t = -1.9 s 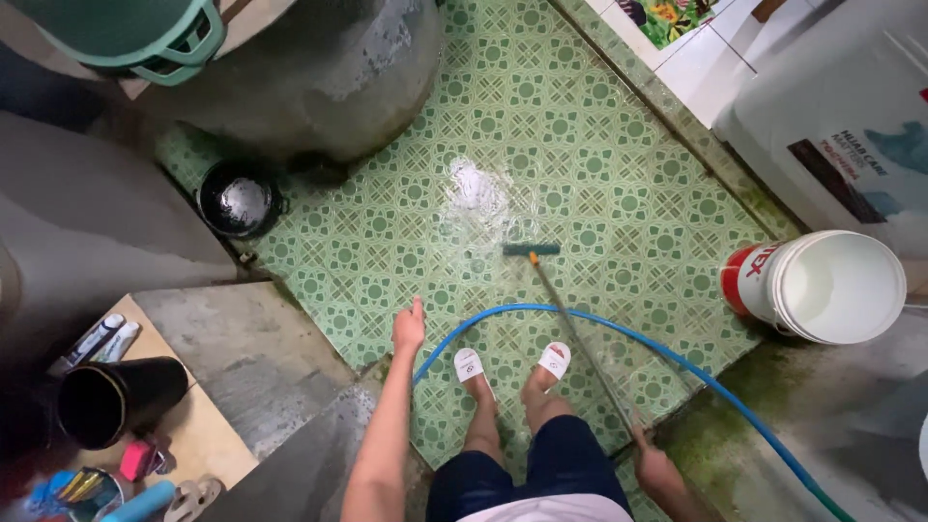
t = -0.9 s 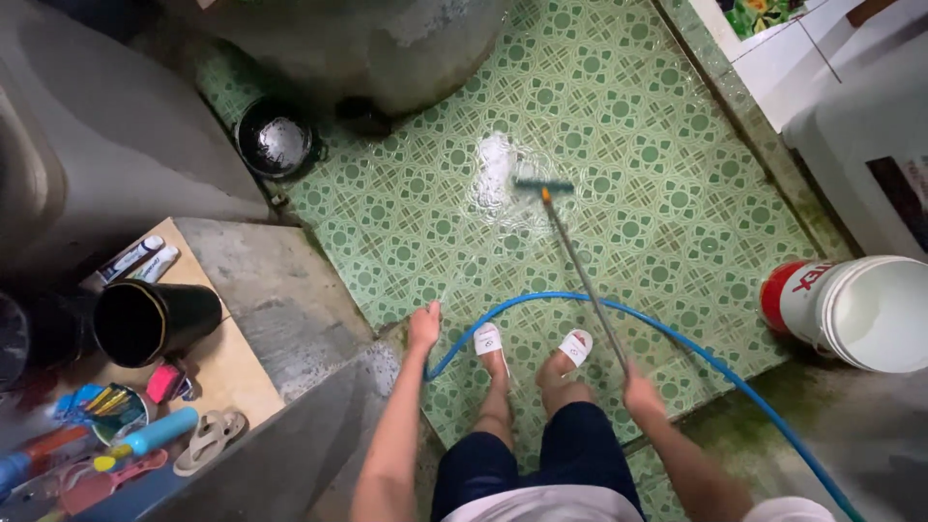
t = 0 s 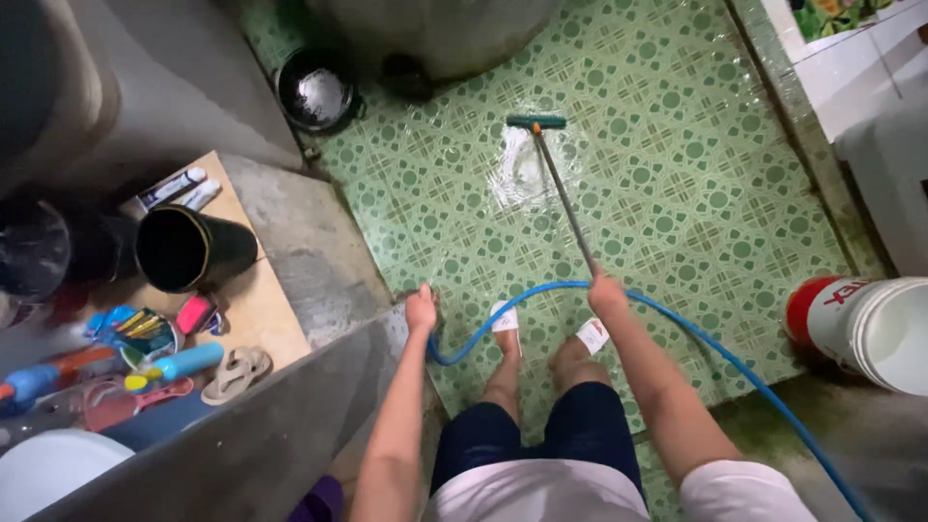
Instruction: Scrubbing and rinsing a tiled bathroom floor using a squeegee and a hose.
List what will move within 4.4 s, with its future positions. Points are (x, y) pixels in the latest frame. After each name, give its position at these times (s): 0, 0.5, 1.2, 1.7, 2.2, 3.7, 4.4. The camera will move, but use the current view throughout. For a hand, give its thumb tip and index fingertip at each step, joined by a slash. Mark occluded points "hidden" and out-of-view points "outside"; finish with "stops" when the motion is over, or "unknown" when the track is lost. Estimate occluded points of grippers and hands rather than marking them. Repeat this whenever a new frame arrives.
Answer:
long-handled green squeegee brush: (566, 203) (601, 322) (520, 222) (598, 314) (488, 223) (652, 383) (773, 282)
blue water hose: (645, 300) (622, 294) (632, 301) (611, 297) (618, 294) (737, 335) (792, 383)
left hand: (426, 282)/(434, 300) (410, 288)/(422, 304) (418, 314)/(427, 327) (419, 321)/(435, 335) (427, 326)/(437, 339) (569, 238)/(548, 253) (671, 224)/(633, 226)
right hand: (594, 279)/(597, 263) (698, 408)/(688, 389) (564, 284)/(565, 269) (688, 377)/(679, 359) (533, 271)/(533, 266) (639, 490)/(649, 486) (726, 339)/(727, 339)

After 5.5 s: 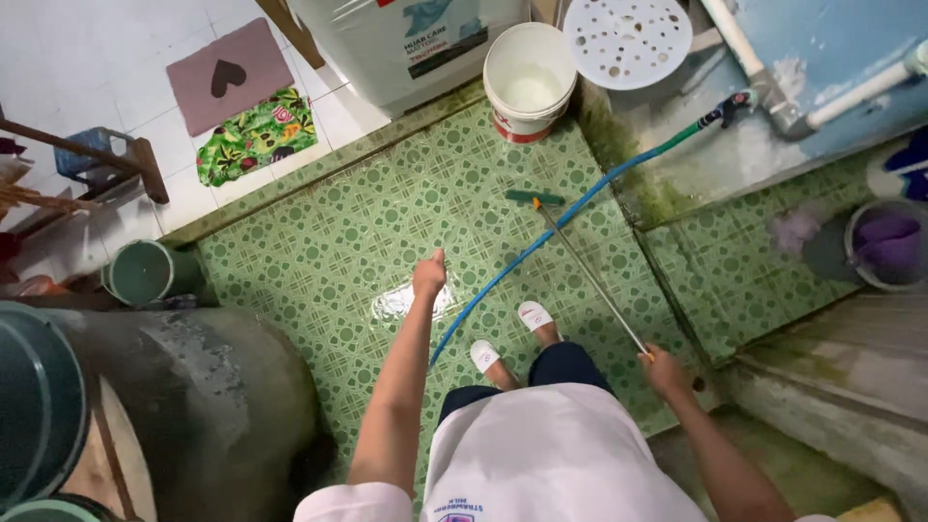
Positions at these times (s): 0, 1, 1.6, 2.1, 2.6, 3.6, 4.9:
long-handled green squeegee brush: (590, 276) (602, 177) (624, 160) (604, 170) (581, 211) (503, 149) (463, 115)
blue water hose: (548, 235) (568, 213) (567, 198) (559, 203) (563, 205) (572, 165) (503, 136)
left hand: (440, 247)/(436, 268) (456, 238)/(449, 258) (451, 234)/(452, 255) (443, 225)/(444, 249) (458, 214)/(460, 239) (466, 179)/(463, 169) (426, 132)/(422, 125)
right hand: (639, 354)/(645, 344) (608, 231)/(605, 234) (641, 205)/(649, 190) (610, 231)/(610, 227) (587, 250)/(595, 253) (484, 162)/(473, 164) (512, 113)/(514, 107)

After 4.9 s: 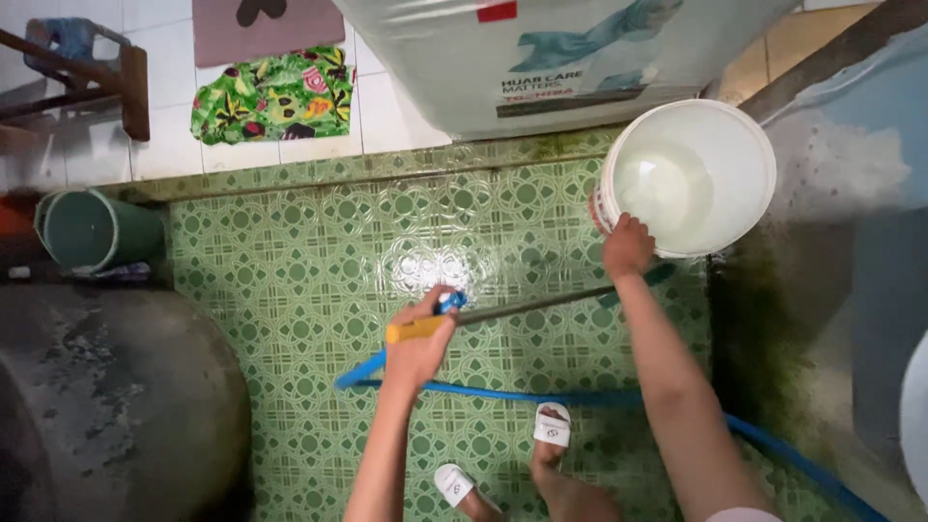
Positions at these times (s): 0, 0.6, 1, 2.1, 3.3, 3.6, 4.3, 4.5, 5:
long-handled green squeegee brush: (534, 306) (508, 302) (498, 302) (516, 279) (497, 314) (477, 333) (508, 351) (502, 352) (476, 353)
blue water hose: (594, 397) (581, 393) (569, 389) (587, 373) (538, 395) (536, 396) (560, 404) (559, 405) (572, 398)
white bucket with red label: (684, 178) (689, 183) (693, 182) (695, 182) (670, 204) (616, 226) (545, 231) (549, 230) (513, 209)
left hand: (454, 313)/(452, 292) (434, 306)/(434, 294) (430, 300)/(430, 288) (442, 270)/(439, 263) (438, 315)/(437, 305) (424, 334)/(424, 319) (439, 368)/(441, 355) (432, 369)/(434, 353) (413, 364)/(418, 351)
right hand: (616, 232)/(624, 223) (612, 237)/(629, 227) (628, 235)/(635, 230) (629, 238)/(631, 236) (595, 227)/(606, 229) (546, 200)/(547, 193) (531, 312)/(529, 284) (538, 298)/(535, 289) (454, 249)/(461, 247)

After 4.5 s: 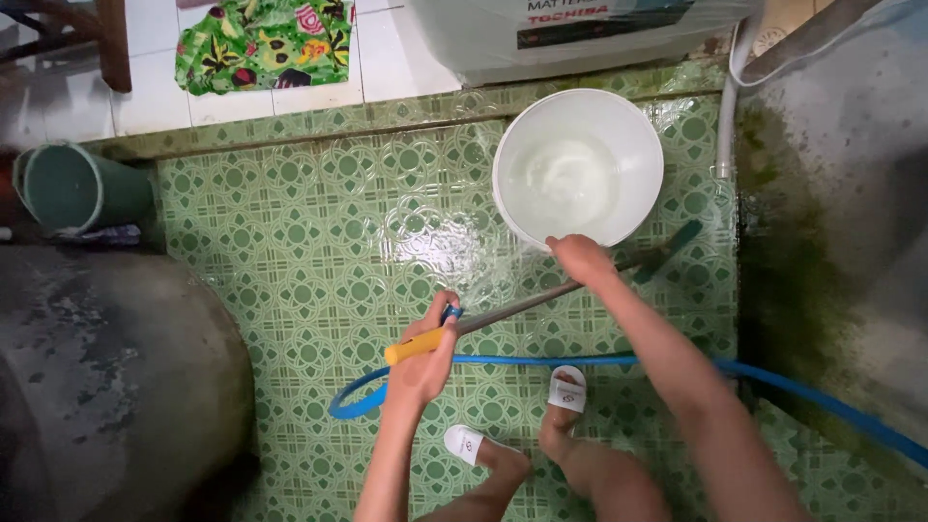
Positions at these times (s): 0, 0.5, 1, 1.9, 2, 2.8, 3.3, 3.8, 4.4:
long-handled green squeegee brush: (534, 300) (500, 303) (564, 339) (685, 349) (695, 354) (670, 392) (672, 390) (680, 372) (694, 273)
blue water hose: (602, 360) (616, 352) (711, 413) (674, 520) (667, 513) outside (681, 515) (676, 472) (659, 438)
white bucket with red label: (577, 171) (533, 151) (510, 159) stops
left hand: (452, 319)/(453, 303) (429, 316)/(434, 302) (501, 360)/(500, 336) (614, 383)/(606, 333) (595, 354)/(582, 343) (544, 337)/(530, 379) (535, 347)/(513, 382) (504, 329)/(487, 375) (458, 313)/(463, 353)
right hand: (561, 251)/(557, 242) (467, 199)/(474, 197) (523, 266)/(517, 272) (652, 354)/(650, 364) (655, 366)/(663, 378) (703, 491)/(705, 497) (694, 496)/(700, 515) (718, 485)/(733, 498) (719, 397)/(734, 373)

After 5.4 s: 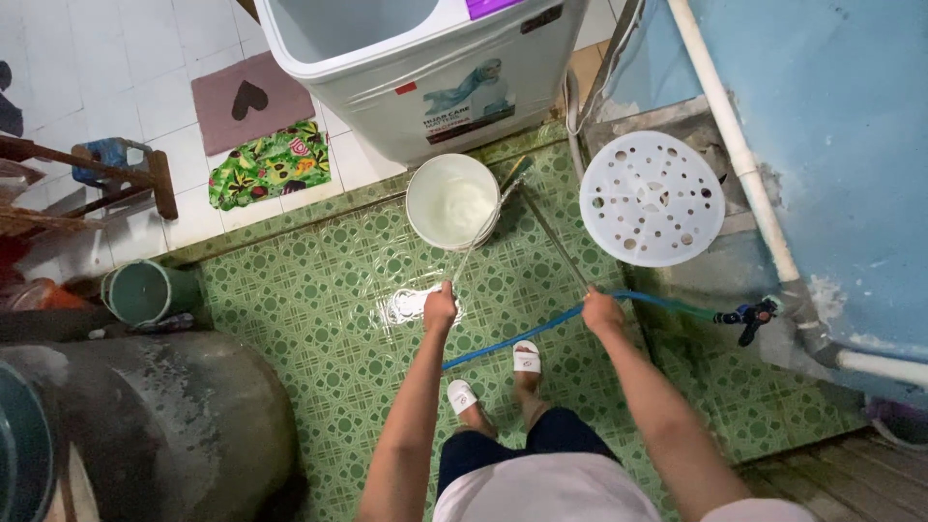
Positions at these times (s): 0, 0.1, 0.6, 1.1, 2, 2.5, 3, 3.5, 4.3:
long-handled green squeegee brush: (555, 239) (557, 232) (585, 247) (603, 308) (594, 323) (585, 303) (587, 368) (542, 290) (554, 249)
blue water hose: (554, 323) (554, 322) (545, 323) (547, 325) (555, 333) (538, 345) (535, 350) (542, 345) (553, 312)
left hand: (453, 285)/(450, 288) (452, 286)/(452, 301) (457, 283)/(457, 303) (470, 291)/(466, 308) (448, 320)/(448, 341) (429, 335)/(432, 353) (425, 343)/(428, 361) (425, 339)/(429, 357) (447, 319)/(447, 334)
right hand: (588, 296)/(588, 282) (593, 291)/(595, 278) (612, 315)/(617, 303) (635, 389)/(639, 380) (617, 397)/(622, 391) (600, 369)/(602, 366) (603, 444)/(604, 443) (567, 351)/(569, 354) (585, 306)/(589, 310)

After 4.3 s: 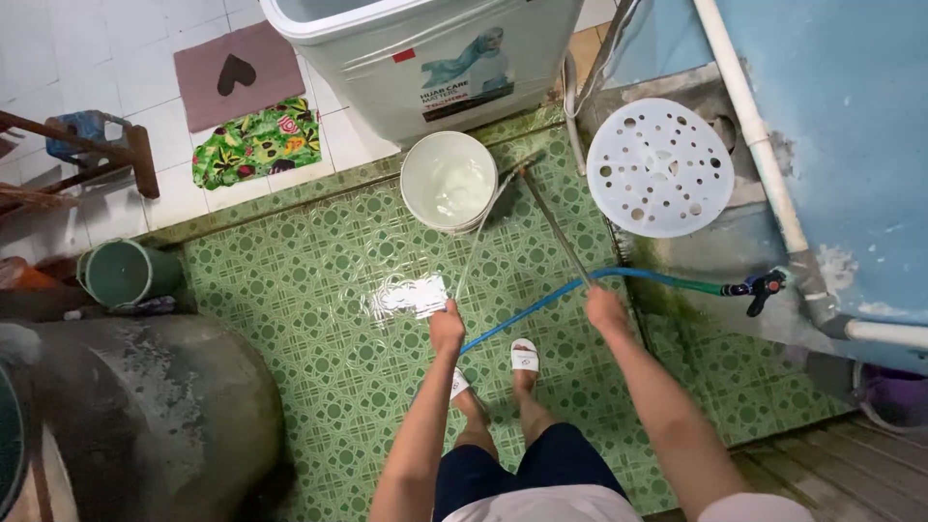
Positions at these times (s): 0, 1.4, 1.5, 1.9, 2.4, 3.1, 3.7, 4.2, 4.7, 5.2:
long-handled green squeegee brush: (558, 231) (569, 281) (567, 289) (559, 334) (553, 351) (557, 351) (573, 331) (593, 305) (586, 283) (610, 313)
blue water hose: (558, 293) (552, 345) (545, 352) (532, 360) (522, 365) (526, 348) (542, 335) (557, 331) (553, 334) (573, 336)
left hand: (450, 299)/(448, 315) (452, 310)/(455, 326) (445, 314)/(450, 330) (432, 331)/(433, 348) (425, 341)/(431, 362) (427, 326)/(431, 341) (454, 314)/(453, 319) (456, 314)/(455, 334) (456, 336)/(451, 353) (455, 345)/(450, 363)
right hand: (589, 289)/(592, 293) (590, 336)/(598, 327) (594, 344)/(601, 330) (583, 382)/(584, 383) (578, 399)/(581, 401) (589, 421)/(589, 399) (600, 397)/(602, 378) (601, 365)/(609, 355) (598, 324)/(596, 328) (618, 370)/(614, 367)

